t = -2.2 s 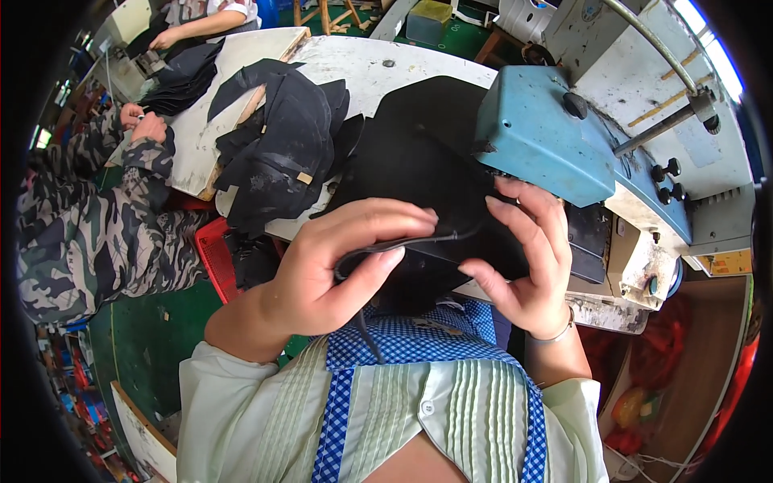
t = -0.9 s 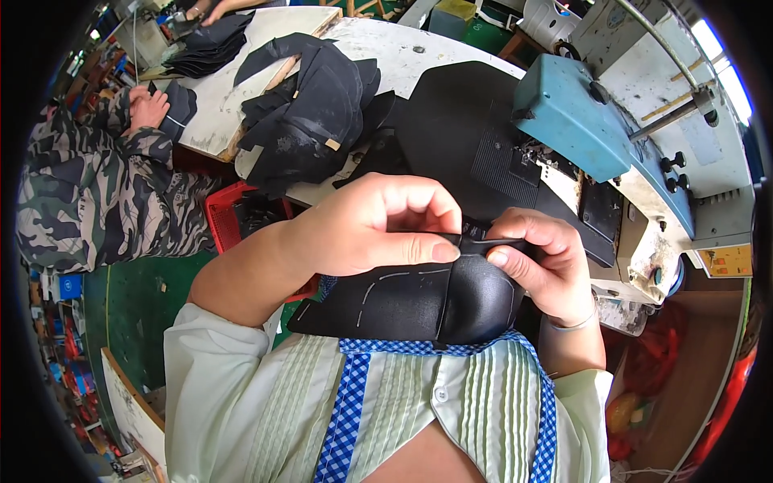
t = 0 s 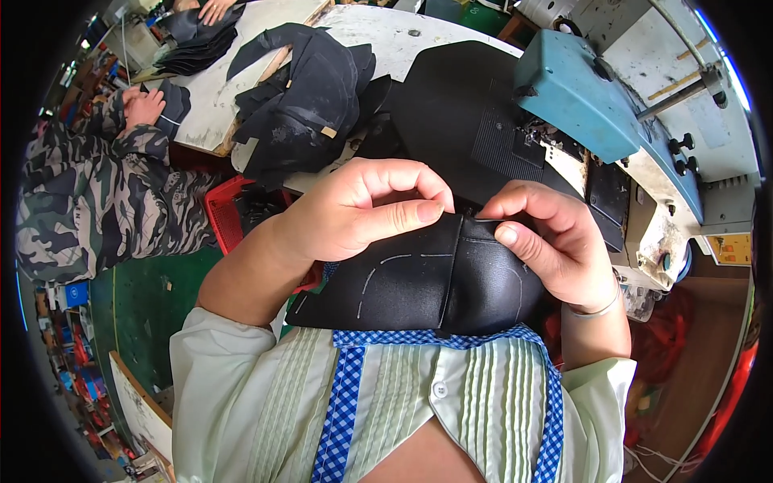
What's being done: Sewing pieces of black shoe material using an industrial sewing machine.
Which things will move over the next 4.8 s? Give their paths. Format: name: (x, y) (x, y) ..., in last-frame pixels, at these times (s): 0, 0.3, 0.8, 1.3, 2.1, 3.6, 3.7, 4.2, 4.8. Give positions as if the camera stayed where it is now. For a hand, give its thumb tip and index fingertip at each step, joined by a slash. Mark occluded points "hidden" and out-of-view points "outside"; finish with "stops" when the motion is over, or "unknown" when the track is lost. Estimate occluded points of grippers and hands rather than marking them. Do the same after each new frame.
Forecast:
black leather shoe upper with center seam: (425, 280) (432, 289) (431, 273) (421, 261) (331, 75) (376, 147) (382, 147) (405, 166) (376, 145)
left hand: (432, 214)/(439, 216) (452, 227)/(455, 212) (424, 166)/(442, 216) (426, 202)/(430, 188) (337, 174)/(342, 147) (357, 151)/(356, 128) (359, 137)/(357, 117) (404, 124)/(402, 107) (310, 83)/(285, 80)
right hand: (492, 232)/(482, 220) (488, 227)/(482, 220) (503, 238)/(491, 226) (481, 216)/(474, 205) (449, 115)/(390, 133) (447, 241)/(448, 219) (458, 226)/(460, 209) (505, 183)/(507, 169) (498, 188)/(502, 172)

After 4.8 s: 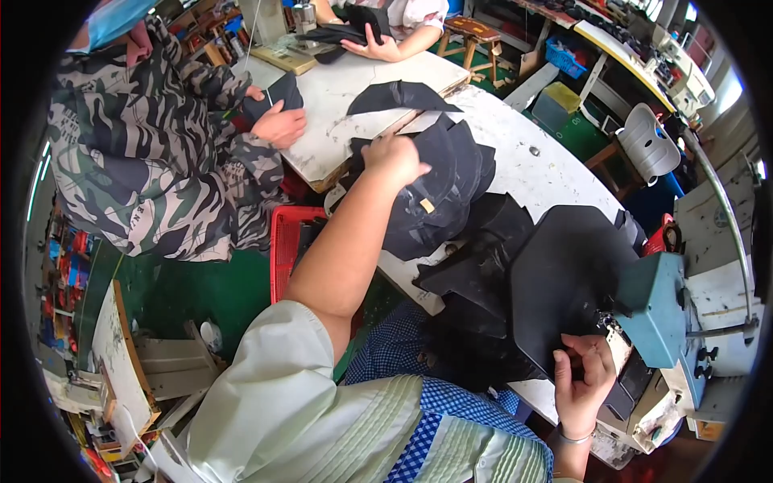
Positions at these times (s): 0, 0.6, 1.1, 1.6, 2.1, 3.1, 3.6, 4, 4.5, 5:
black shoe upper with tan tab: (420, 187) (375, 184) (343, 159) (345, 154) (349, 157) (334, 145) (426, 256) (525, 362) (528, 368) (532, 360)
left hand: (429, 167)/(405, 150) (356, 154)/(355, 162) (326, 141)/(324, 130) (338, 115)/(347, 110) (349, 138)/(360, 131) (321, 118)/(315, 120) (428, 221)/(428, 199) (544, 346)/(575, 328) (557, 345)/(584, 333) (560, 339)/(583, 329)
right hand: (558, 355)/(568, 343) (560, 356)/(571, 344) (536, 344)/(547, 319) (539, 338)/(547, 308) (540, 336)/(548, 308) (531, 339)/(540, 314) (524, 351)/(547, 333) (569, 382)/(583, 349) (581, 373)/(588, 348) (581, 368)/(589, 346)

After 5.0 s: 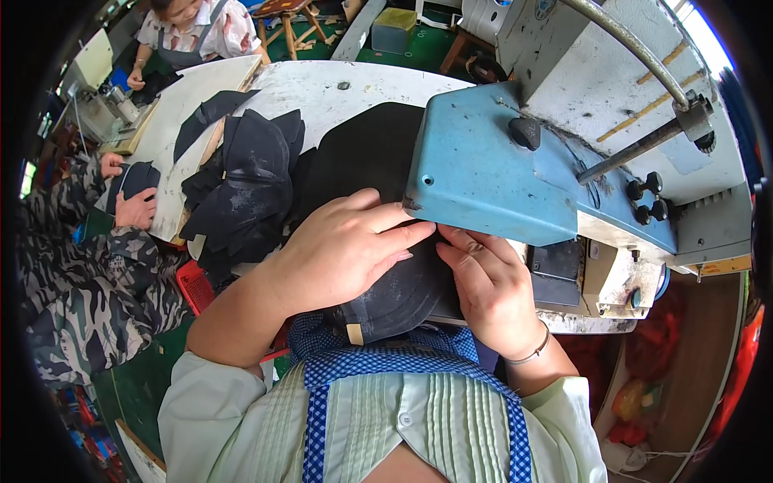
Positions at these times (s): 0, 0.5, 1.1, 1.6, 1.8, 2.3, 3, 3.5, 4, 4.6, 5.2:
black shoe upper with tan tab: (396, 290) (384, 273) (397, 280) (397, 274) (411, 289) (419, 266) (426, 235) (402, 227) (406, 229) (405, 234) (405, 226)
black shoe upper with white dashed markings: hidden hidden (93, 187) (93, 187) (93, 187) (93, 187) (93, 187) (93, 187) (141, 133) (137, 154) (180, 136)
left hand: (401, 257)/(421, 232) (230, 121)/(210, 116) (230, 126)/(204, 131) (258, 123)/(248, 116) (401, 253)/(390, 237) (420, 248)/(427, 209) (425, 221)/(427, 189) (130, 139)/(120, 148) (163, 136)/(148, 146) (170, 130)/(158, 141) (154, 143)/(126, 123)
right hand: (456, 272)/(446, 246) (464, 259)/(449, 246) (469, 263)/(452, 253) (469, 257)/(452, 247) (463, 248)/(446, 236) (478, 232)/(459, 220) (475, 200)/(461, 193) (464, 204)/(447, 197) (470, 206)/(452, 196) (471, 211)/(452, 202) (466, 204)/(448, 195)

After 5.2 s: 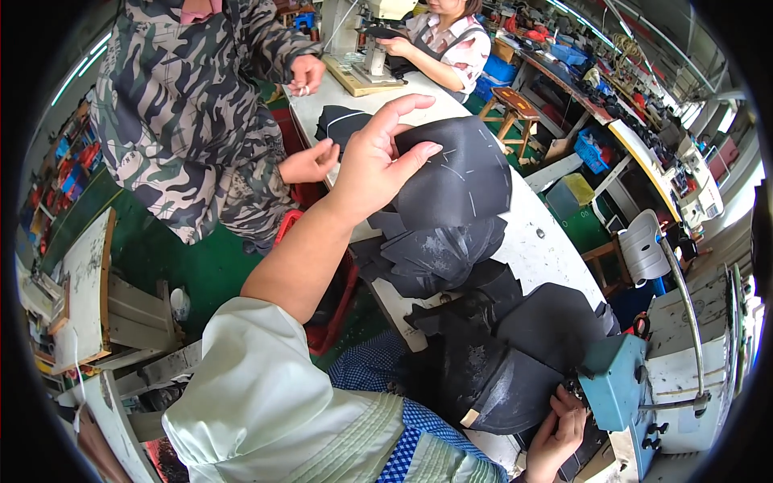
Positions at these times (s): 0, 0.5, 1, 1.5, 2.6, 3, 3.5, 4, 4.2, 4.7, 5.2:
black shoe upper with tan tab: (512, 391) (511, 390) (512, 389) (514, 378) (507, 367) (505, 362) (506, 360) (507, 359) (508, 364) (505, 366) (510, 358)
black shoe upper with white dashed markings: (453, 175) (445, 189) (436, 187) (418, 167) (396, 152) (386, 141) (378, 139) (290, 109) stops
left hand: (430, 150)/(427, 102) (430, 165)/(433, 123) (417, 164)/(420, 133) (401, 142)/(401, 112) (377, 136)/(363, 132) (349, 120)/(338, 118) (345, 121)/(332, 122) (342, 119)/(328, 116) (390, 151)/(379, 141) (130, 468)/outside (92, 397)/(120, 448)
right hand: (559, 409)/(555, 396) (556, 412)/(554, 402) (558, 413)/(555, 403) (562, 397)/(558, 385) (555, 391)/(551, 380) (555, 387)/(553, 375) unknown

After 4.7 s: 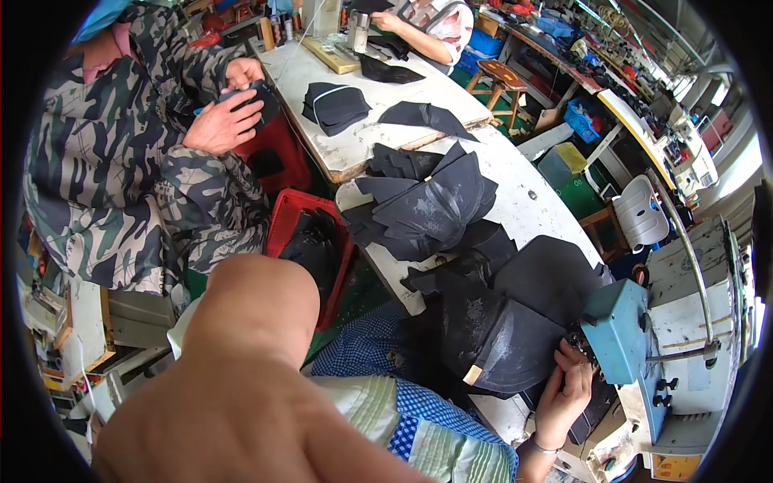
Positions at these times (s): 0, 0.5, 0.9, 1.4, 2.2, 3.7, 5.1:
black shoe upper with tan tab: (512, 348) (517, 340) (518, 340) (512, 359) (512, 350) (520, 365) (527, 378)
left hand: outside (154, 444)/(186, 480) (389, 378)/(431, 369) (538, 354)/(543, 332) (543, 313)/(543, 292) (530, 359)/(553, 338) (543, 362)/(567, 343)

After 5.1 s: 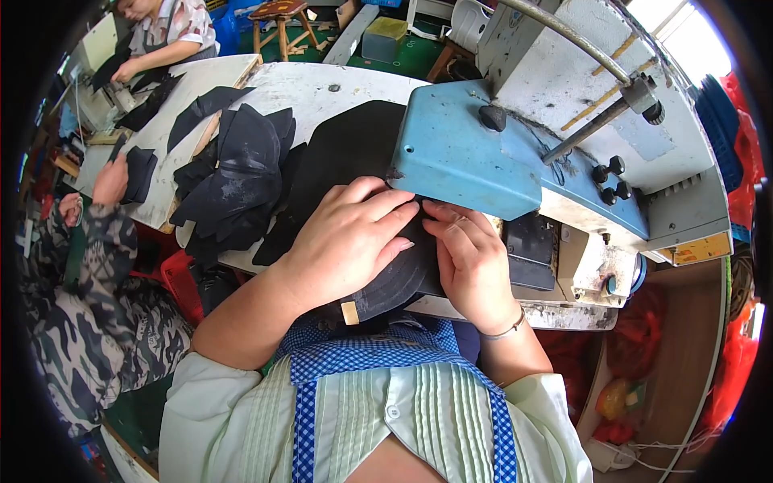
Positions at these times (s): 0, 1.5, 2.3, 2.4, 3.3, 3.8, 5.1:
black shoe upper with tan tab: (396, 272) (382, 259) (370, 256) stops
left hand: (402, 244)/(414, 207) (383, 237)/(399, 202) (379, 231)/(397, 204) (380, 232)/(397, 205) (391, 234)/(401, 205) (393, 241)/(412, 225) (411, 238)/(412, 193)
right hand: (441, 236)/(432, 225) (446, 252)/(433, 224) (453, 247)/(434, 224) (453, 247)/(434, 224) (446, 249)/(432, 221) stops

